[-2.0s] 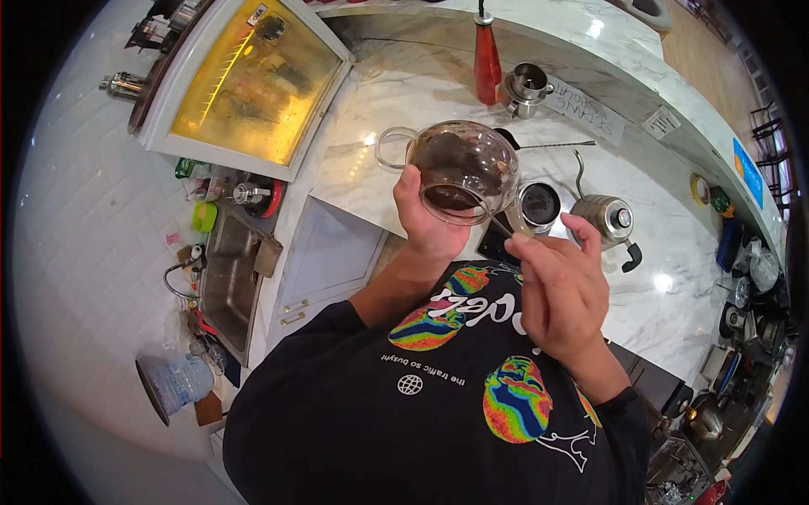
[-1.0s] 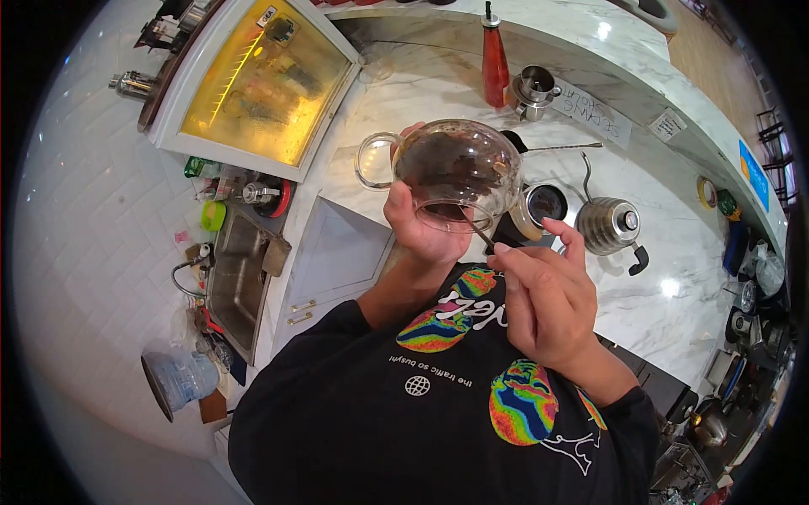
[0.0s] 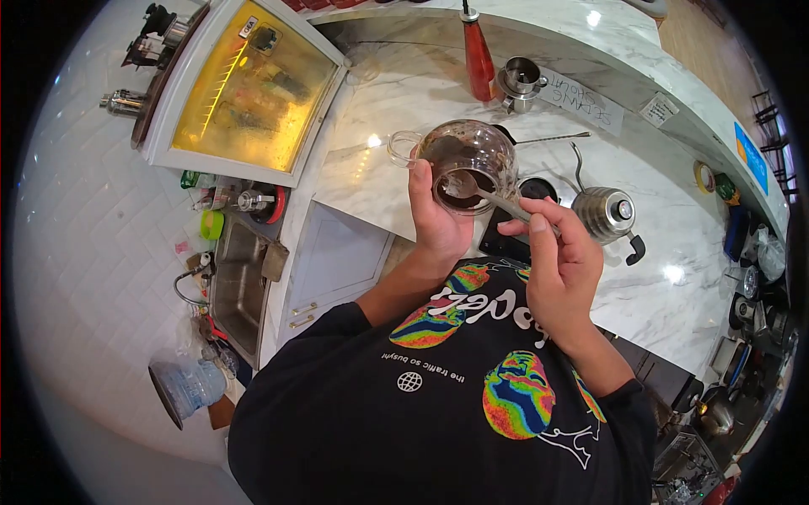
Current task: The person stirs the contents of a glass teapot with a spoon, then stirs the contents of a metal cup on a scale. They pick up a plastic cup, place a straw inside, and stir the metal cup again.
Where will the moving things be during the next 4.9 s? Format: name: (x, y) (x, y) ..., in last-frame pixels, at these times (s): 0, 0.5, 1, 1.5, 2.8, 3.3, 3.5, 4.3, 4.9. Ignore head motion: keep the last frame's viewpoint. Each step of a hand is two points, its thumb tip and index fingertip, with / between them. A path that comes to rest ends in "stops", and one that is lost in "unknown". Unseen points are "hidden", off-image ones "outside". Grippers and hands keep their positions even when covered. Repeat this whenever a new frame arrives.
glass teapot: (465, 164) (467, 159) (472, 161) (476, 165) (463, 176) (456, 177) (458, 181) (452, 203) (438, 195)
short metal spoon: (496, 199) (508, 191) (508, 191) (508, 191) (571, 206) (567, 205) (573, 202) (454, 216) (447, 204)
left hand: (402, 162)/(444, 133) (415, 151)/(453, 133) (421, 151)/(459, 137) (436, 151)/(457, 141) (423, 162)/(452, 152) (417, 164)/(445, 153) (420, 167)/(449, 158) (422, 184)/(446, 182) (422, 175)/(433, 176)
right hand: (535, 220)/(520, 205) (545, 214)/(534, 199) (540, 216)/(532, 197) (542, 214)/(534, 196) (595, 226)/(586, 214) (587, 231)/(583, 217) (597, 235)/(593, 218) (468, 229)/(465, 216) (448, 225)/(459, 206)

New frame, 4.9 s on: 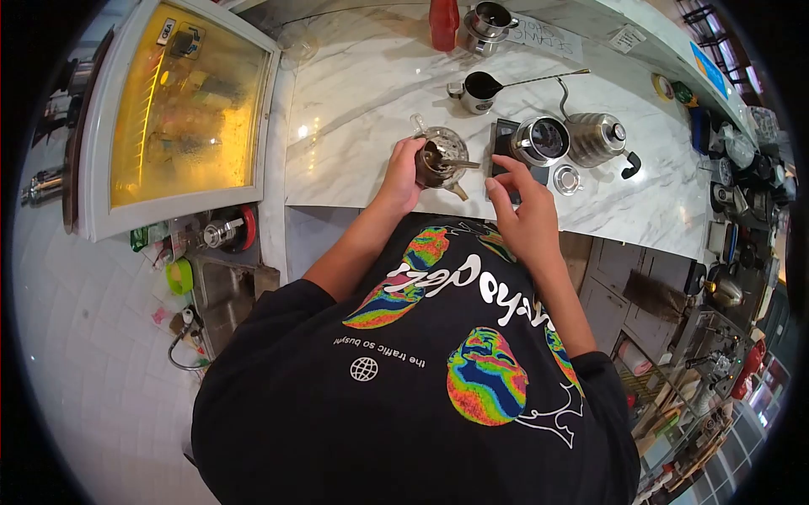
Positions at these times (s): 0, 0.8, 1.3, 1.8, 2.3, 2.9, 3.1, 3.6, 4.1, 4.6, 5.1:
glass teapot: (440, 157) (425, 152) stops
short metal spoon: (455, 163) (442, 159) (429, 159) (429, 159) hidden hidden hidden hidden hidden hidden hidden
long twisted bar spoon: (536, 80) (536, 80) (536, 80) (536, 80) (530, 74) (544, 96) (556, 109) (625, 186) (626, 197) (629, 190) (627, 187)
left hand: (417, 140)/(425, 138) (410, 132)/(409, 133) (382, 135)/(393, 138) (364, 155)/(372, 153) (364, 156)/(366, 153) (371, 137)/(374, 133) (379, 133)/(382, 130) (407, 136)/(409, 128) (480, 182)/(477, 163) (487, 187)/(480, 166) (475, 188)/(479, 171)
right hand: (489, 185)/(493, 162) (480, 195)/(488, 180) (531, 181)/(536, 168) (575, 65)/(588, 78) (547, 57)/(540, 62) (588, 105)/(575, 104) (615, 133)/(598, 125) (673, 242)/(662, 221) (665, 238)/(655, 221) (660, 211)/(649, 199) (653, 206)/(646, 199)

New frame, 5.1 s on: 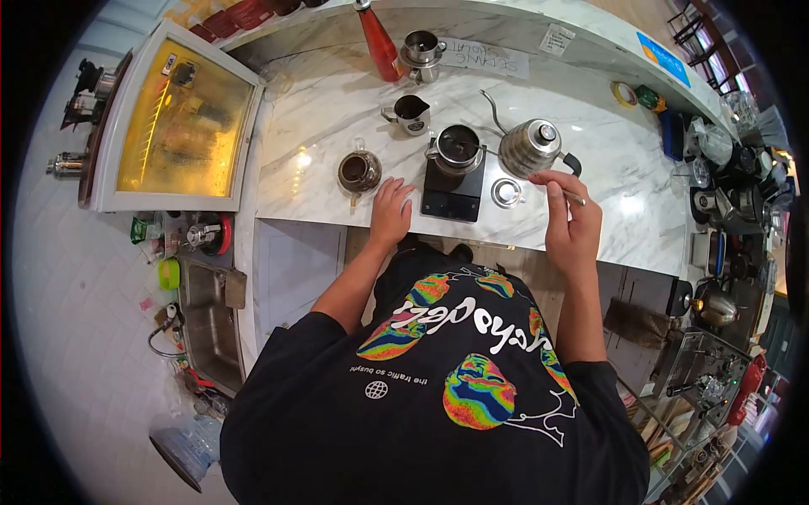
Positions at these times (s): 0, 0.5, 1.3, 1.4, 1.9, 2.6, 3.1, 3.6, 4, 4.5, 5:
long twisted bar spoon: (518, 169) (521, 166) (514, 164) (517, 163) (515, 167) (513, 165) (513, 167) (495, 167) (472, 167) (457, 174) (456, 177)
right hand: (549, 184)/(540, 177) (551, 186)/(542, 179) (542, 185)/(533, 180) (547, 185)/(540, 179) (547, 188)/(540, 182) (540, 185)/(534, 179) (542, 194)/(536, 186) (525, 201)/(518, 191) (500, 212)/(494, 199) (479, 221)/(474, 204) (478, 224)/(473, 211)

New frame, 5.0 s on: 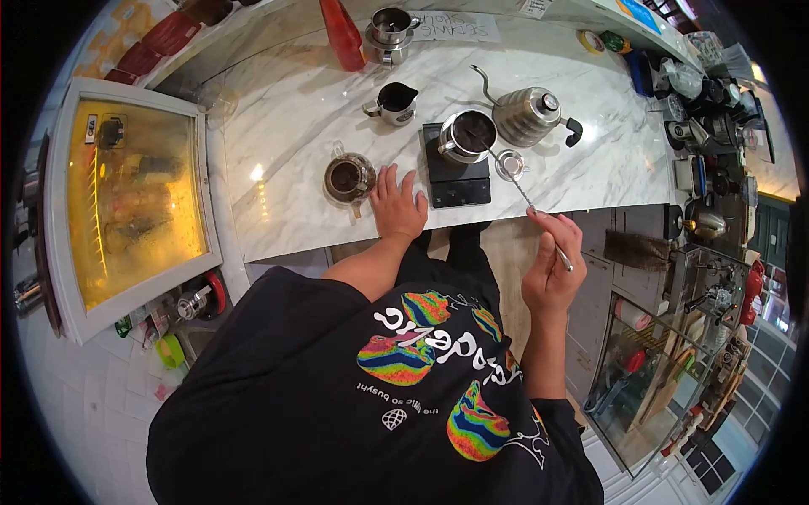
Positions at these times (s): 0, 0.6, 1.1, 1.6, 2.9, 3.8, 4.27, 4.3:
long twisted bar spoon: (514, 184) (524, 171) stops
right hand: (546, 229)/(536, 216) (555, 216)/(546, 202) (560, 221)/(554, 206) (561, 228)/(555, 214) (570, 221)/(561, 206) stops

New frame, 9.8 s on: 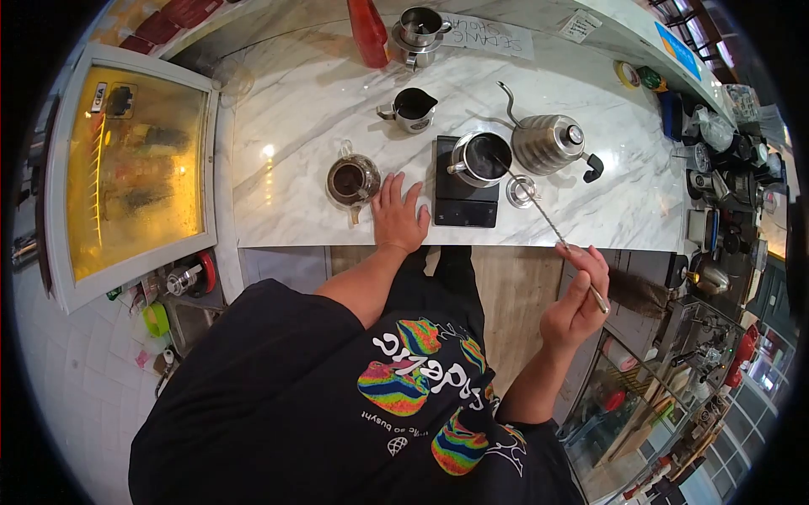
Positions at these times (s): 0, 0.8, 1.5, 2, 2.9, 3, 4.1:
long twisted bar spoon: (542, 212) (542, 209) (555, 188) (586, 197) (596, 181) (596, 186) (584, 170)
right hand: (581, 268)/(569, 250) (581, 268)/(572, 253) (604, 233)/(589, 222) (617, 219)/(610, 214) (628, 196)/(619, 196) (625, 198)/(616, 198) (622, 185)/(611, 184)

